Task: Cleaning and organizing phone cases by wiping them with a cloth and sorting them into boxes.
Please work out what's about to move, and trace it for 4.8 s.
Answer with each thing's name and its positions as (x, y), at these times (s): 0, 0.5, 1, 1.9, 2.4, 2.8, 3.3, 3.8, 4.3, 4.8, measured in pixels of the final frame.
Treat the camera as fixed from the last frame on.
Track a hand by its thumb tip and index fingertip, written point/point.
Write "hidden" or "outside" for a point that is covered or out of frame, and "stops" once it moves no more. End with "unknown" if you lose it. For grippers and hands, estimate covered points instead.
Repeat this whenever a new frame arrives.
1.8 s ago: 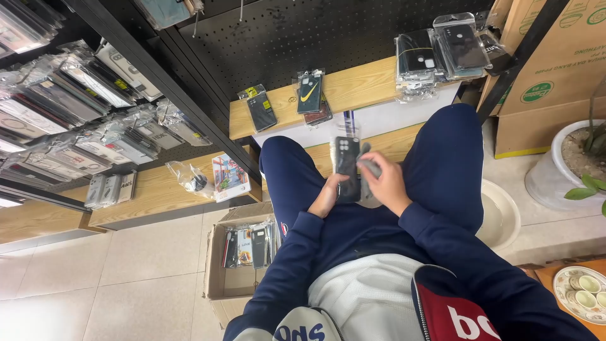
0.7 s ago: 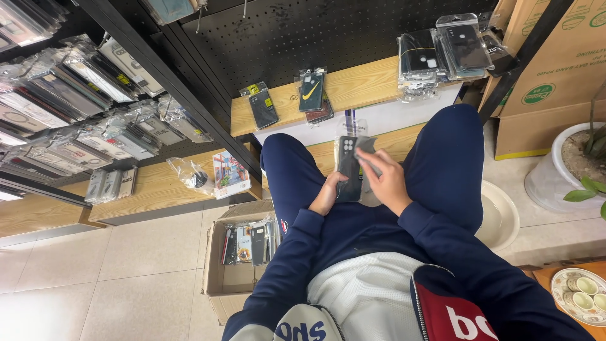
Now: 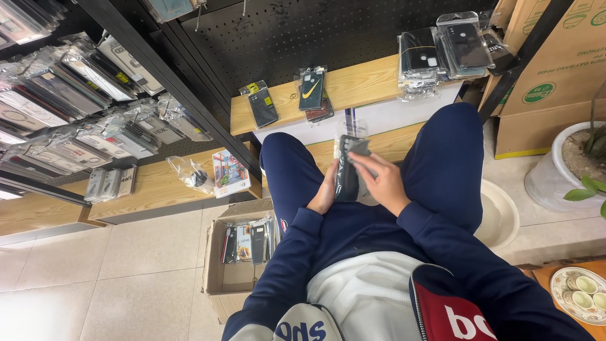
dark teal phone case in clear sleeve: (347, 169) (344, 165) (338, 162) (355, 173) (342, 166) (327, 159) (327, 158) (344, 166) (340, 162) (350, 171)
gray cleaning cloth: (358, 155) (361, 155) (355, 160) (370, 155) (350, 163) (339, 172) (346, 164) (364, 160) (358, 157) (365, 156)
left hand: (337, 158)/(344, 156) (330, 155)/(345, 156) (322, 154)/(340, 155) (341, 162)/(365, 179) (324, 152)/(346, 155) (321, 155)/(327, 155) (322, 151)/(326, 151) (334, 159)/(338, 163) (339, 154)/(338, 155) (351, 171)/(358, 175)
right hand: (358, 166)/(347, 156) (361, 160)/(351, 152) (356, 166)/(347, 161) (367, 159)/(355, 148) (350, 175)/(338, 169) (343, 184)/(332, 180) (349, 174)/(339, 169) (361, 159)/(354, 151) (359, 164)/(350, 156) (362, 159)/(354, 149)

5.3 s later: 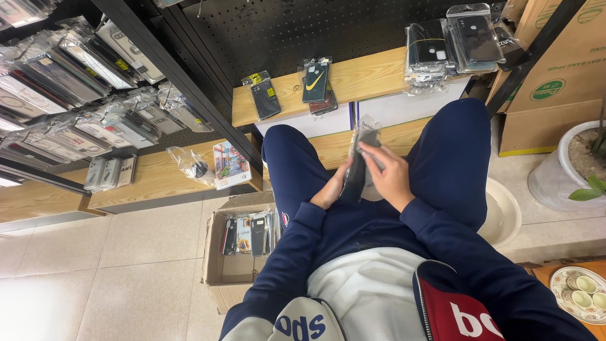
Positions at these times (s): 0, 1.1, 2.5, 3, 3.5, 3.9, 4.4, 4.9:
dark teal phone case in clear sleeve: (356, 170) (347, 153) (364, 160) (361, 168) (340, 148) (342, 148) (363, 162) (366, 169)
gray cleaning cloth: (369, 149) (375, 170) (386, 151) (375, 149) (347, 174) (357, 156) (383, 148) (386, 146)
left hand: (356, 157)/(361, 160) (347, 154)/(333, 146) (362, 158)/(356, 157) (362, 149)/(361, 160) (324, 144)/(340, 144) (328, 142)/(336, 150) (354, 156)/(359, 159) (366, 158)/(369, 165)
right hand: (367, 155)/(358, 144) (369, 156)/(362, 147) (380, 144)/(377, 137) (369, 154)/(360, 145) (346, 180)/(340, 178) (359, 167)/(349, 161) (374, 151)/(368, 143) (375, 150)/(369, 140)

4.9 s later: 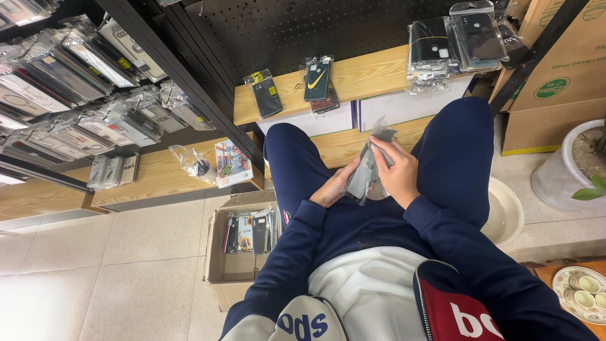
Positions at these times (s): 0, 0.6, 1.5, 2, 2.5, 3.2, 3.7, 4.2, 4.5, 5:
dark teal phone case in clear sleeve: (365, 168) (343, 150) (334, 145) (343, 133) (350, 114) (317, 86) stops
gray cleaning cloth: (384, 145) (352, 157) (365, 190) (372, 183) (372, 177) (372, 181) stops
left hand: (364, 157)/(368, 164) (329, 144)/(343, 148) (336, 144)/(321, 136) (336, 148)/(338, 147) (343, 143)/(342, 138) (313, 104)/(308, 102) (309, 108)/(295, 98) (267, 124)/(261, 120) (269, 123)/(261, 115) (266, 118)/(260, 115)
right hand: (374, 148)/(368, 138) (353, 170)/(344, 165) (350, 172)/(348, 167) (361, 155)/(360, 159) (368, 150)/(362, 150) (367, 156)/(361, 161) stops

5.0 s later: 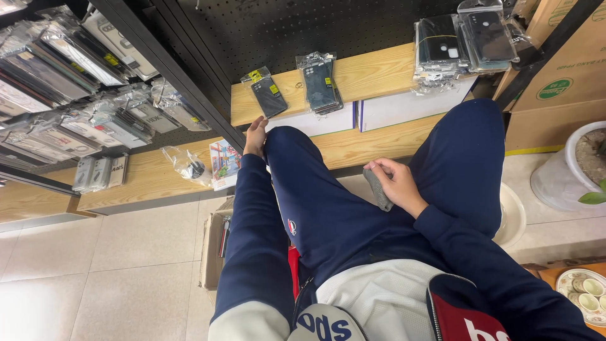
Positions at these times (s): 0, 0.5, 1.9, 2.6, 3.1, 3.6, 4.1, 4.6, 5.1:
black phone case in yellow-tagged sleeve: (269, 96) (271, 95) (343, 164) (351, 168) (358, 174) (358, 180) (357, 175) (357, 175) (352, 175)
gray cleaning cloth: (378, 189) (376, 189) (380, 158) (359, 161) (380, 159) (373, 155) (363, 159) (355, 163) (348, 168)
left hand: (265, 120)/(259, 116) (275, 118)/(273, 113) (343, 168)/(341, 162) (342, 159)/(347, 157) (351, 162)/(352, 164) (352, 160)/(354, 159) (347, 157)/(349, 155) (340, 154)/(347, 152) (328, 151)/(350, 149)
right hand: (372, 165)/(367, 169) (370, 165)/(364, 170) (377, 158)/(375, 154) (361, 176)/(354, 170) (373, 163)/(366, 154) (368, 168)/(360, 160) (362, 175)/(353, 168) (356, 179)/(346, 172) (352, 183)/(341, 178)

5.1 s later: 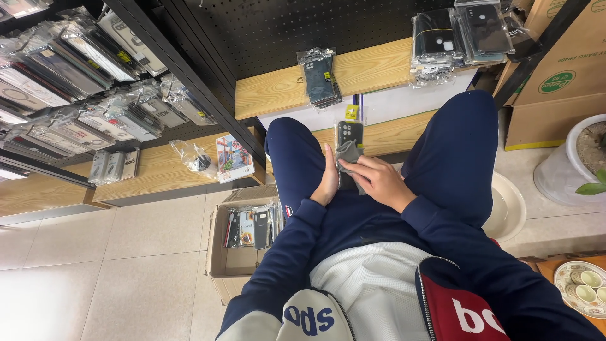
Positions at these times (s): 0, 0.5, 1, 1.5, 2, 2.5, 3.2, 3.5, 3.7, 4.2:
black phone case in yellow-tagged sleeve: (349, 156) (353, 158) (358, 162) (360, 163) (353, 155) (335, 148) (354, 159) (356, 164) stops
gray cleaning cloth: (348, 154) (360, 147) (377, 140) (384, 139) (371, 142) (358, 153) (367, 152) (356, 156) (377, 144) (362, 151)
left hand: (328, 137)/(351, 137) (337, 135)/(340, 138) (370, 143)/(372, 151) (373, 154)/(374, 154) (344, 143)/(348, 149) (318, 138)/(332, 144) (338, 141)/(361, 148) (345, 143)/(360, 152) (355, 147)/(375, 161) (342, 148)/(369, 155)
right hand: (352, 170)/(342, 165) (360, 164)/(350, 157) (375, 149)/(365, 137) (381, 143)/(375, 130) (370, 149)/(362, 141) (359, 162)/(352, 156) (364, 159)/(358, 152) (355, 168)/(348, 165) (371, 151)/(366, 143) (358, 164)/(350, 157)

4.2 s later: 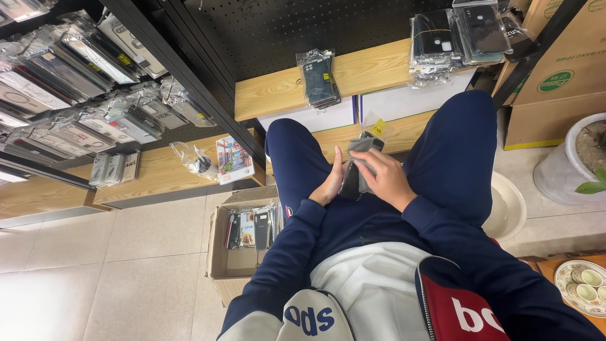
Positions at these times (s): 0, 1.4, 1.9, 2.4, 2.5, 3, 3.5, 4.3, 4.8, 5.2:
black phone case in yellow-tagged sleeve: (358, 166) (338, 151) (338, 149) (355, 159) (349, 155) (347, 152) (354, 168) (355, 168) (348, 156) (345, 156)
gray cleaning cloth: (361, 151) (351, 160) (360, 155) (382, 149) (374, 151) (371, 157) (366, 147) (361, 150) (371, 150) (366, 151)
left hand: (341, 147)/(369, 154) (325, 138)/(332, 140) (319, 139)/(333, 143) (342, 145)/(351, 151) (332, 141)/(344, 147) (334, 144)/(333, 140) (354, 153)/(359, 152) (344, 147)/(354, 151) (336, 152)/(343, 152) (330, 149)/(342, 154)
right hand: (358, 164)/(350, 156) (353, 172)/(346, 169) (358, 163)/(352, 159) (377, 143)/(373, 140) (370, 152)/(366, 148) (366, 154)/(362, 150) (359, 157)/(357, 153) (358, 162)/(351, 157) (366, 154)/(363, 150) (363, 157)/(358, 152)

